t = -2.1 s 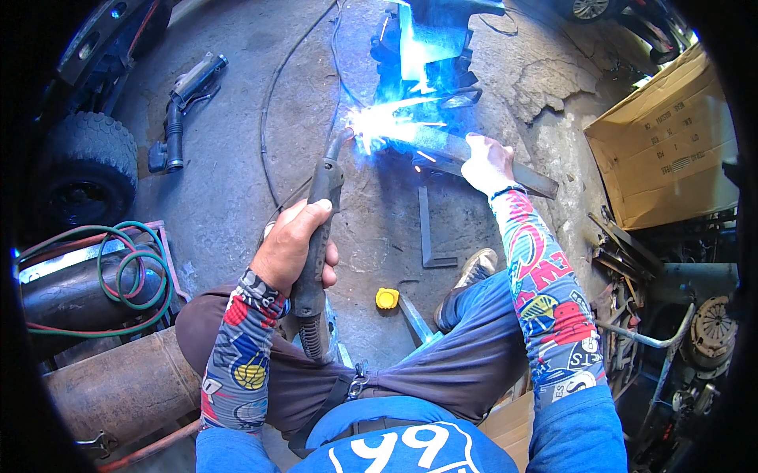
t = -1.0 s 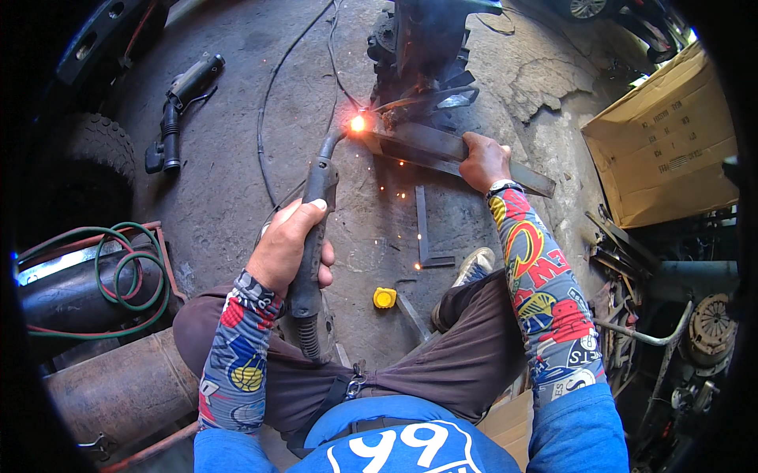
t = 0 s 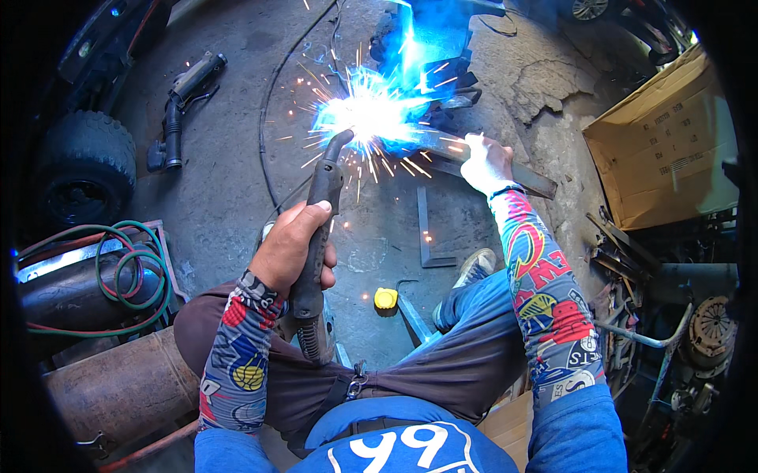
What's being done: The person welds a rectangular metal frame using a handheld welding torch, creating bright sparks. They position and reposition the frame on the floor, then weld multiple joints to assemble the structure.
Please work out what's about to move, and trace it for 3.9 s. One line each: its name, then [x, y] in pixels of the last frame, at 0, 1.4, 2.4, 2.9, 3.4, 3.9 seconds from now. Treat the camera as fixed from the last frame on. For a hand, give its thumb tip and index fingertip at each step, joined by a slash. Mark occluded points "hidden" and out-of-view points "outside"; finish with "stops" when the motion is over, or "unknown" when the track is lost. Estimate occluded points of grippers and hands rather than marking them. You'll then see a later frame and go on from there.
black welding torch: [316, 229] [315, 231] [205, 254] [186, 267] [189, 244] [182, 246]
rectangular metal frame: [450, 158] [452, 156] [453, 172] [443, 199] [415, 206] [397, 213]
left hand: [326, 204]/[326, 221] [325, 205]/[332, 209] [175, 207]/[201, 222] [154, 227]/[177, 233] [162, 209]/[187, 218] [151, 215]/[181, 220]
right hand: [471, 157]/[470, 149] [470, 158]/[468, 151] [470, 180]/[463, 172] [460, 210]/[457, 202] [431, 210]/[442, 193] [412, 214]/[437, 204]

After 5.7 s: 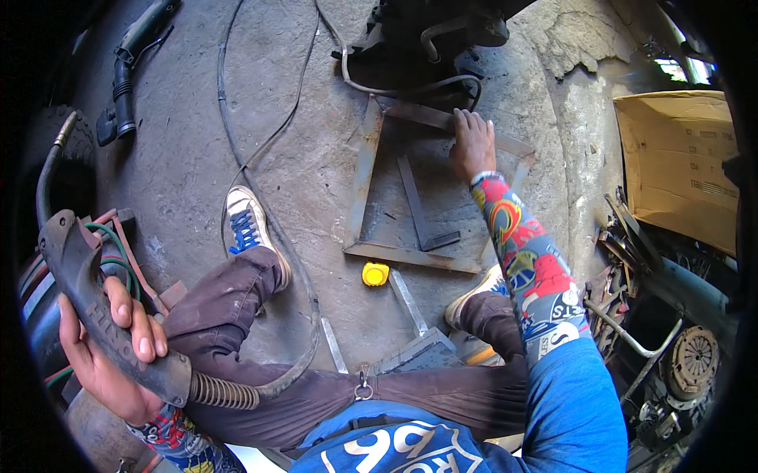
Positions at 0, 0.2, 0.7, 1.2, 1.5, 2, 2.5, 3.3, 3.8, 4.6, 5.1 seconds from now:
black welding torch: [101, 310] [104, 317] [114, 337] [116, 304] [110, 288] [107, 308] [110, 320] [116, 291] [109, 283] [101, 279] [92, 279]
metal ground clamp with cable: hidden hidden hidden hidden [470, 62] [468, 126] [458, 225] [436, 224] [431, 202] [431, 202] [434, 180]
left hand: [65, 296]/[106, 307] [66, 299]/[109, 310] [63, 308]/[115, 319] [74, 284]/[116, 258] [73, 270]/[109, 215] [65, 288]/[100, 226] [59, 306]/[97, 265] [70, 269]/[111, 207] [73, 260]/[100, 197] [71, 260]/[98, 210] [69, 258]/[89, 208]
right hand: [456, 137]/[458, 114] [428, 220]/[434, 200] [393, 259]/[398, 246] [480, 92]/[464, 94] [504, 75]/[499, 75] [588, 26]/[549, 41] [528, 173]/[518, 157] [450, 245]/[462, 239] [473, 202]/[486, 193] [441, 216]/[455, 211] [434, 198]/[434, 201]

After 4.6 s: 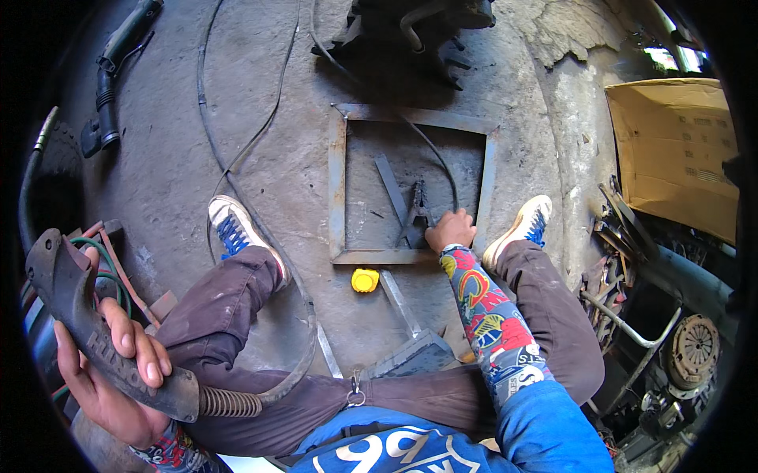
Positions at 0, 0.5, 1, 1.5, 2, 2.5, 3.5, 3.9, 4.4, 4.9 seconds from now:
black welding torch: [97, 337] [88, 335] hidden hidden hidden [161, 307] [127, 357] [131, 347] [119, 366] [107, 362]
metal ground clamp with cable: [416, 213] [424, 192] [563, 267] [555, 379] [550, 290] [562, 333] [472, 196] [451, 183] [375, 172] [366, 156]
left hand: [67, 326]/[83, 266] [64, 322]/[75, 262] [183, 422]/[245, 289] [421, 346]/[410, 287] [252, 322]/[286, 281] [152, 221]/[204, 229] [89, 332]/[119, 292] [94, 323]/[133, 278] [85, 349]/[118, 293] [65, 365]/[116, 299]
right hand: [433, 226]/[447, 220] [425, 211]/[425, 213] [526, 326]/[539, 283] [492, 396]/[513, 370] [526, 341]/[526, 282] [504, 415]/[528, 314] [454, 211]/[454, 215] [435, 202]/[440, 205] [382, 192]/[394, 192] [366, 182]/[380, 179]

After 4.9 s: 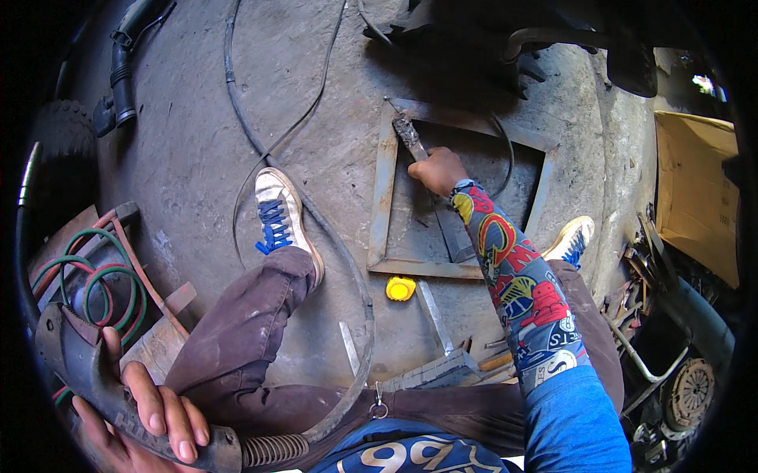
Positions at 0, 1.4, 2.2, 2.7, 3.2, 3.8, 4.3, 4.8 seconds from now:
black welding torch: [112, 400] [247, 409] [358, 197] [350, 189] [358, 185] stops
metal ground clamp with cable: [413, 142] [421, 156] stops
right hand: [411, 170]/[426, 169] [339, 452]/[328, 416] [371, 245]/[390, 188] [340, 232]/[374, 153] [352, 216]/[377, 154] [352, 218]/[376, 158] [356, 216]/[376, 162] [358, 215]/[375, 164]

